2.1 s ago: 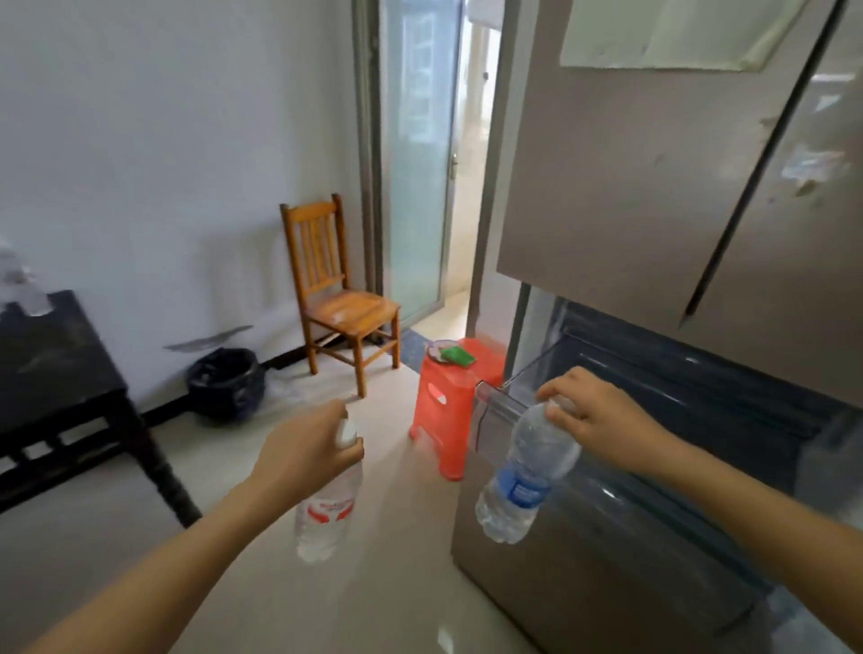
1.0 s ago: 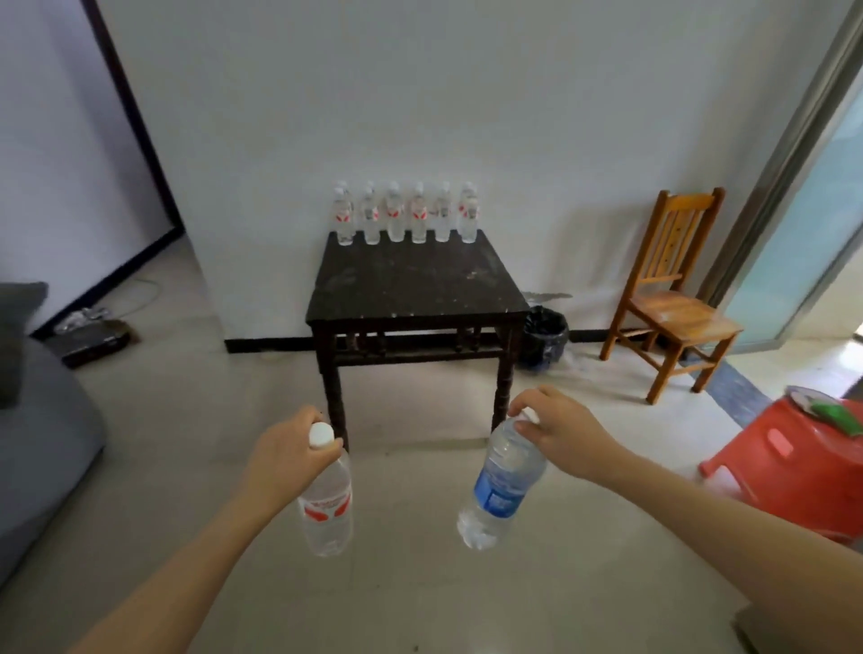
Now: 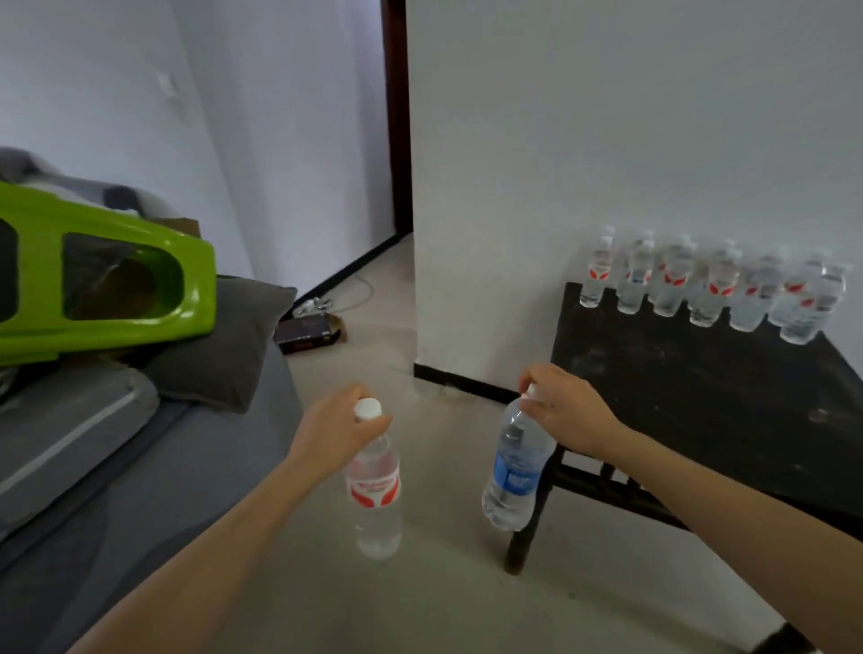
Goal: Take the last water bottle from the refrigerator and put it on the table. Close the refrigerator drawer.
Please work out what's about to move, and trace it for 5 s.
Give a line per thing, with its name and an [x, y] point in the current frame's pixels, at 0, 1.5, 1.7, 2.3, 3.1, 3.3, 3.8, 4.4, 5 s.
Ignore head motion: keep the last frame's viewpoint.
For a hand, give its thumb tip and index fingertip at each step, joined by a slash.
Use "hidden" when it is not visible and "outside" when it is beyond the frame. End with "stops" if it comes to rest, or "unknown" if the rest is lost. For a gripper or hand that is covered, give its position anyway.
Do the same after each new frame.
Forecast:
clear water bottle with red label: [374, 483] [524, 248] [550, 243] [583, 252] [591, 259] stops
water bottle with blue label: [518, 465] [575, 283] [597, 273] [632, 274] [636, 285] stops
left hand: [388, 412]/[371, 409] [546, 254]/[542, 249] [573, 249]/[569, 247] [607, 258]/[601, 256] [614, 263]/[609, 263] [613, 263]/[607, 262] [614, 268]/[612, 266] [616, 262]/[623, 252] [658, 247]/[675, 236]
right hand: [519, 396]/[520, 390] [595, 259]/[595, 258] [616, 259]/[621, 256] [649, 257]/[655, 253] [647, 266]/[650, 263] [659, 269]/[655, 267] [647, 270]/[645, 266] [645, 269]/[659, 251] [691, 289]/[721, 280]

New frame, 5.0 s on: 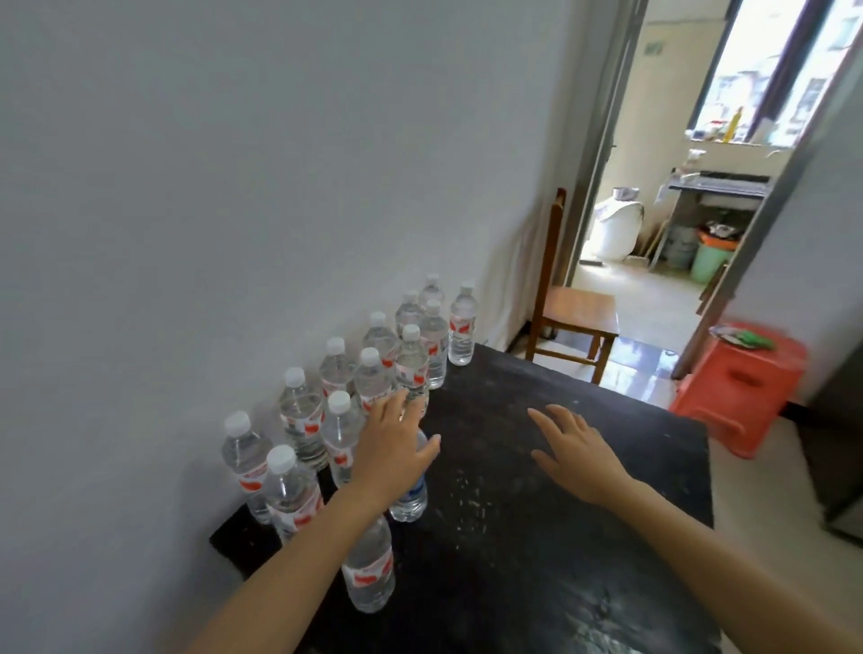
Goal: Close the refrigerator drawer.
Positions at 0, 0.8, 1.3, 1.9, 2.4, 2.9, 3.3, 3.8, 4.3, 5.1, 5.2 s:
left hand: [440, 425]/[425, 383] [623, 581]/[646, 508] outside outside outside outside outside outside outside outside outside
right hand: [528, 445]/[529, 402] outside unknown

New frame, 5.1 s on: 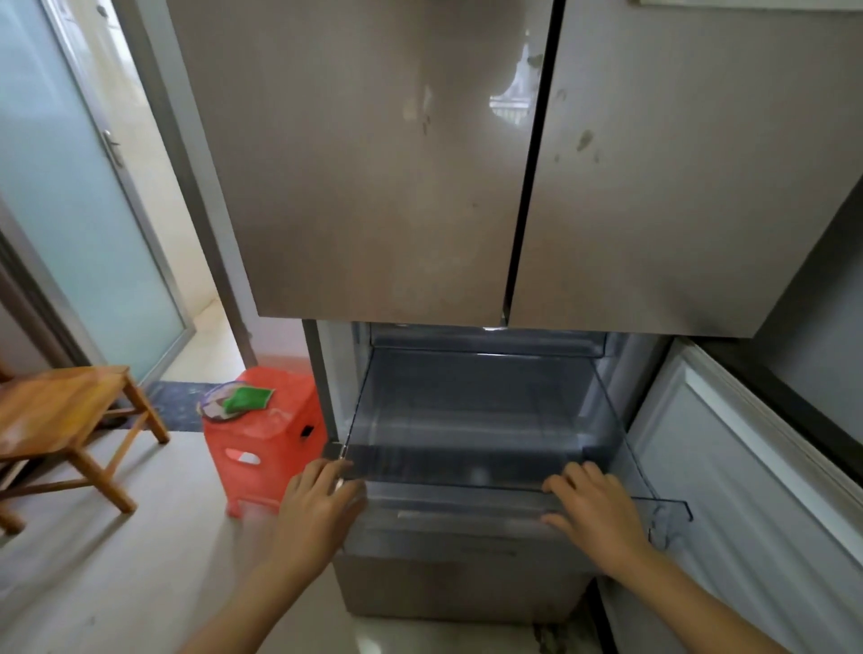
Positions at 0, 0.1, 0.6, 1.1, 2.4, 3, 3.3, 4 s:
clear plastic refrigerator drawer: [496, 472] [501, 466] [488, 426] [479, 405] [462, 391] stops
refrigerator middle compartment door: [755, 512] [755, 512] [755, 512] [755, 512] [755, 512] outside outside [544, 556]
left hand: [359, 494]/[354, 493] [370, 488]/[364, 487] [369, 441]/[373, 434] [384, 446]/[384, 399] [516, 465]/[507, 400] [604, 590]/[585, 495] outside/[727, 649] outside/[448, 625]
right hand: [552, 565]/[556, 517] [559, 550]/[564, 506] [554, 494]/[545, 458] [514, 405]/[528, 368] [746, 534]/[784, 486] outside outside outside

